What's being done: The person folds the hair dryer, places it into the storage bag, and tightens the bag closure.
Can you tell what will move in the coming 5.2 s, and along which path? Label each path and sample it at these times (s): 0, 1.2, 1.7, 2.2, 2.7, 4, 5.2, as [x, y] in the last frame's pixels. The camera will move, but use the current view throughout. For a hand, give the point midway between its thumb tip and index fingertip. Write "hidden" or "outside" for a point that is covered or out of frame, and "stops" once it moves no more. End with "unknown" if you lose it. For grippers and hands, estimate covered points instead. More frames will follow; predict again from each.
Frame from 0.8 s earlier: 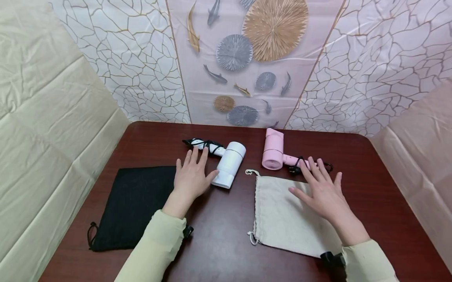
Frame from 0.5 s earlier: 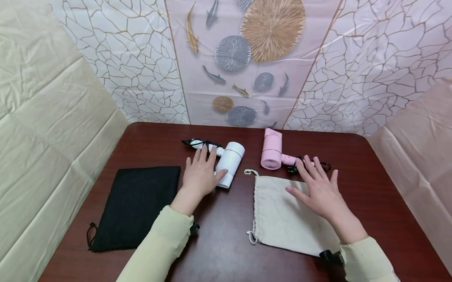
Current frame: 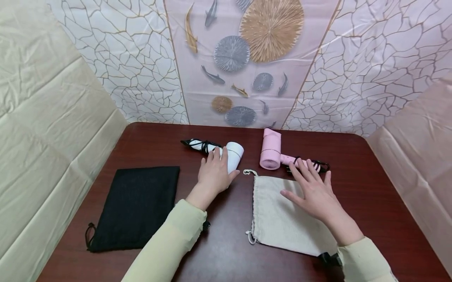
white hair dryer with black cord: [226, 160] [224, 160] [224, 163] [221, 166] [219, 166] [218, 166] [214, 169]
left hand: [236, 158] [237, 160] [233, 166] [227, 170] [225, 169] [227, 168] [223, 172]
right hand: [289, 177] [287, 184] [285, 185] [284, 190] [284, 191] [282, 194] [275, 180]

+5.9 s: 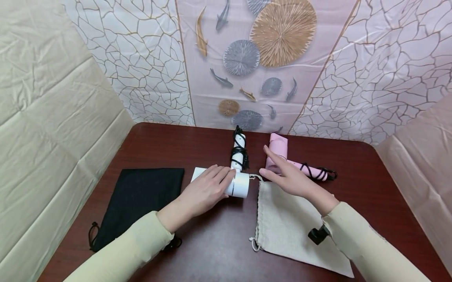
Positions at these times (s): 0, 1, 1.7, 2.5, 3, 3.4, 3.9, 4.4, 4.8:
white hair dryer with black cord: [228, 177] [234, 179] [233, 179] [233, 179] [233, 179] [235, 179] stops
left hand: [235, 182] [239, 184] [238, 183] [237, 183] [237, 183] [239, 184] [240, 184] [240, 186] [243, 188]
right hand: [267, 158] [255, 140] [249, 138] [246, 140] [245, 140] [245, 140] [241, 144] [238, 150] [240, 149]

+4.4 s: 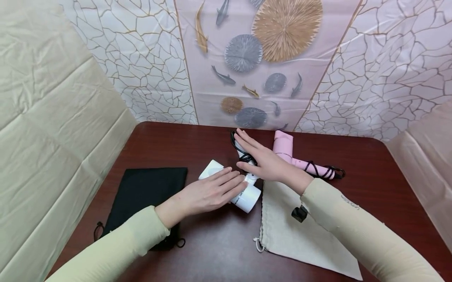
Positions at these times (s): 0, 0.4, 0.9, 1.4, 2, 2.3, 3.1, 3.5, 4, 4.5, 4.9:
white hair dryer with black cord: [237, 180] [239, 181] [237, 180] [237, 179] [237, 183] [237, 184] [236, 180] [229, 177] stops
right hand: [240, 149] [242, 148] [240, 149] [238, 149] [234, 156] [233, 159] [232, 157] [246, 157] [258, 171] [263, 179] [267, 182]

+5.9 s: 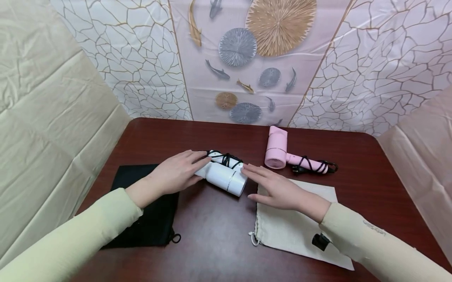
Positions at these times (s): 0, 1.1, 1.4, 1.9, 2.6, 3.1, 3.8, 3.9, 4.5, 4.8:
black drawstring bag: [139, 204] [139, 204] [140, 204] [141, 201] [153, 189] [158, 182] stops
left hand: [211, 168] [177, 198] [178, 204] [181, 198] [188, 181] [190, 171] [177, 196] [177, 200] [174, 206] [174, 201]
right hand: [250, 183] [234, 186] [232, 186] [232, 185] [234, 186] [234, 185] [234, 183] stops

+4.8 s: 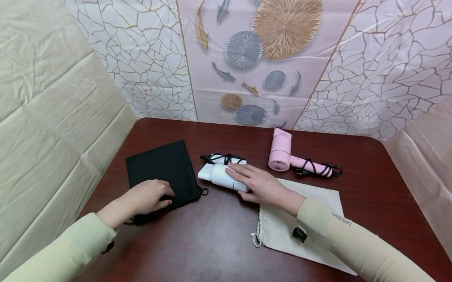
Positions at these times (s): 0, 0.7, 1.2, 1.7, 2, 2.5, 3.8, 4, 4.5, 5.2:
white hair dryer with black cord: [225, 173] [229, 173] [233, 169] [224, 183] [220, 184] [218, 177] [206, 182] [206, 183] stops
black drawstring bag: [163, 180] [165, 172] [167, 167] [170, 166] [172, 168] [175, 171] [181, 176] stops
left hand: [178, 200] [180, 172] [184, 158] [194, 150] [197, 154] [199, 161] [211, 160] [213, 162] [211, 165] [212, 169]
right hand: [237, 181] [240, 177] [246, 177] [240, 193] [235, 194] [234, 189] [220, 190] [219, 192] [218, 195] [226, 196]

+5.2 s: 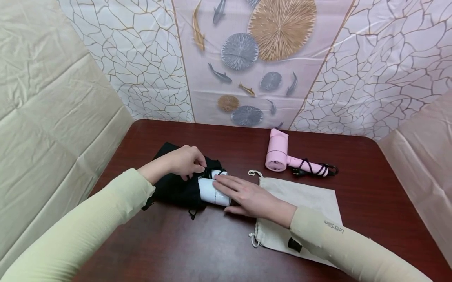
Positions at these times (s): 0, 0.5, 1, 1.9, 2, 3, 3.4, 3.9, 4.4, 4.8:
white hair dryer with black cord: [203, 187] [203, 187] [201, 186] [201, 184] [201, 184] [200, 184] [197, 183] [193, 182] stops
left hand: [209, 170] [208, 168] [208, 164] [209, 167] [209, 167] [212, 172] [214, 174] [213, 176] [212, 183] [211, 184]
right hand: [223, 196] [222, 194] [217, 193] [212, 191] [212, 191] [222, 175] [217, 172] [214, 174] [218, 168] [220, 166]

